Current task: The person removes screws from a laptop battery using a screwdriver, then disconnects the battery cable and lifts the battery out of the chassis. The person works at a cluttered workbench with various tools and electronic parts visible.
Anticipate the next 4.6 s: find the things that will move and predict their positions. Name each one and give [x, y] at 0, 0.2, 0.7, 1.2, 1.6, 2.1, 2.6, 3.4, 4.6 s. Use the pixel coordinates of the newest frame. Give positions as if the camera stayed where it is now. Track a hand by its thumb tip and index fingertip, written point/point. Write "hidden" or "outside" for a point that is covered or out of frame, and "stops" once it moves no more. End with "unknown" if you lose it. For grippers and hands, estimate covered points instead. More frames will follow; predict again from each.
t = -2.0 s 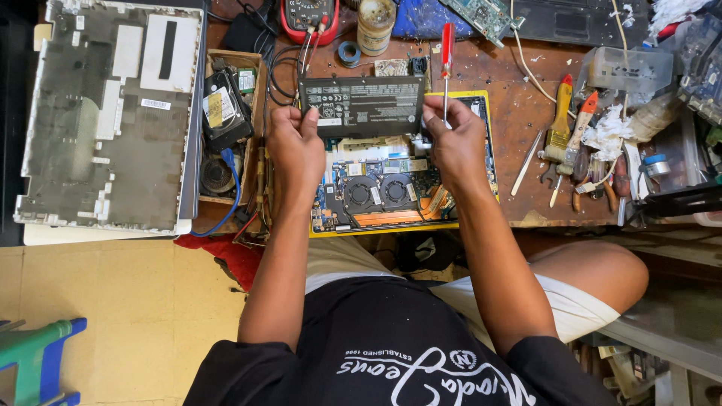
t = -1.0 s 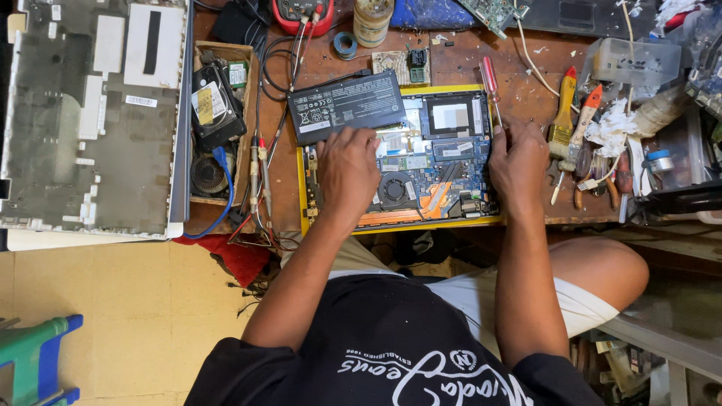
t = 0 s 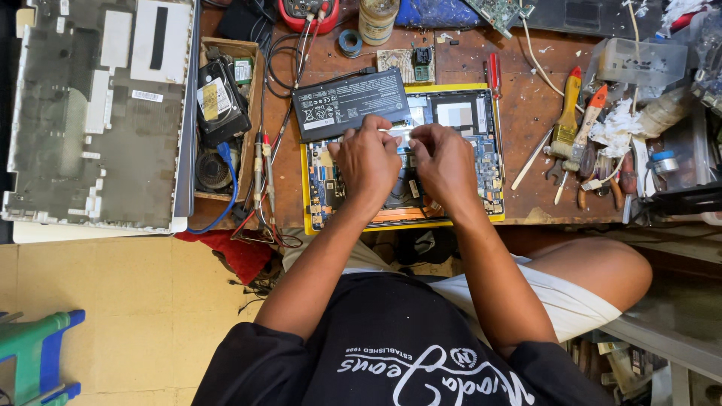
left hand: [396, 139]/[389, 130] [383, 147]/[385, 136] [383, 147]/[386, 132] [386, 144]/[386, 135] [391, 146]/[385, 127] [391, 147]/[387, 134] [390, 148]/[395, 146] [370, 123]/[373, 134] [384, 151]/[392, 148]
right hand: [415, 141]/[411, 135] [423, 146]/[412, 142] [412, 132]/[410, 138] [413, 135]/[412, 134] [413, 143]/[414, 138] [412, 141]/[410, 142] [415, 148]/[409, 149] stops

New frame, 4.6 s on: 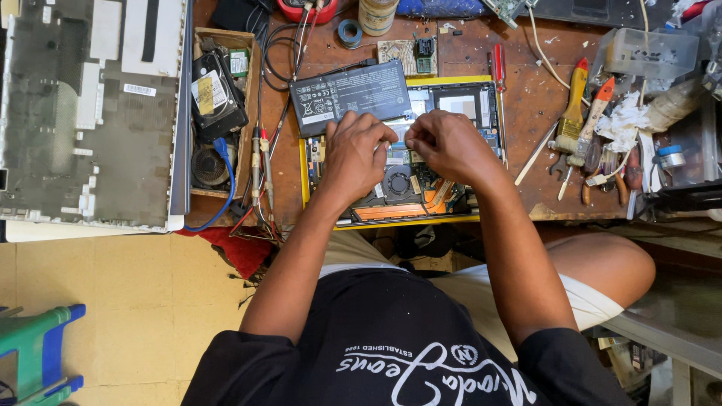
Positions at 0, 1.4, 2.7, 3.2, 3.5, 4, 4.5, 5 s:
left hand: [385, 146]/[394, 143] [396, 144]/[392, 146] [391, 143]/[394, 144] [391, 143]/[394, 146] [391, 142]/[394, 145] [395, 150]/[394, 148] [394, 143]/[396, 141] [407, 150]/[409, 148]
right hand: [417, 142]/[412, 144] [421, 133]/[415, 138] [415, 137]/[410, 143] [415, 138]/[414, 143] [415, 138]/[414, 144] [412, 147]/[411, 146] [423, 126]/[417, 132] [428, 141]/[425, 139]

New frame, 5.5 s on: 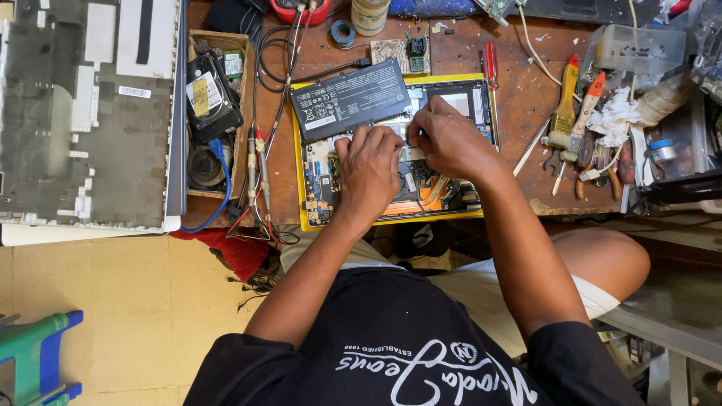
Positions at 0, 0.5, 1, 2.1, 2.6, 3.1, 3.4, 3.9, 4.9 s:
right hand: [419, 139]/[416, 141] [419, 126]/[410, 126] [415, 128]/[406, 133] [416, 147]/[412, 146] [422, 136]/[419, 136] [419, 136]/[419, 136] [417, 136]/[416, 139] stops

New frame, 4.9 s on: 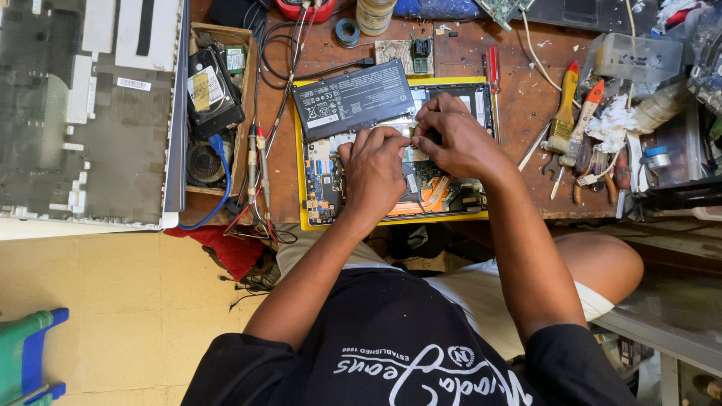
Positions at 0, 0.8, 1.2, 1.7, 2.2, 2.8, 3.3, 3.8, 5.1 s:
black laptop battery: [353, 99] [353, 99] [353, 99] [353, 99] [354, 98] [365, 122] [369, 116] stops
left hand: [399, 152]/[409, 146] [399, 151]/[407, 145] [400, 150]/[409, 145] [401, 150]/[409, 144] [314, 120]/[294, 104] [312, 127]/[299, 110] [324, 133]/[311, 110] [318, 131]/[310, 107] [348, 160]/[356, 131]
right hand: [418, 142]/[420, 144] [424, 140]/[418, 140] [424, 142]/[418, 141] [419, 143]/[418, 142] [418, 100]/[421, 88] [407, 153]/[427, 119] [416, 139]/[431, 111] [413, 137]/[426, 113] [427, 140]/[416, 127]

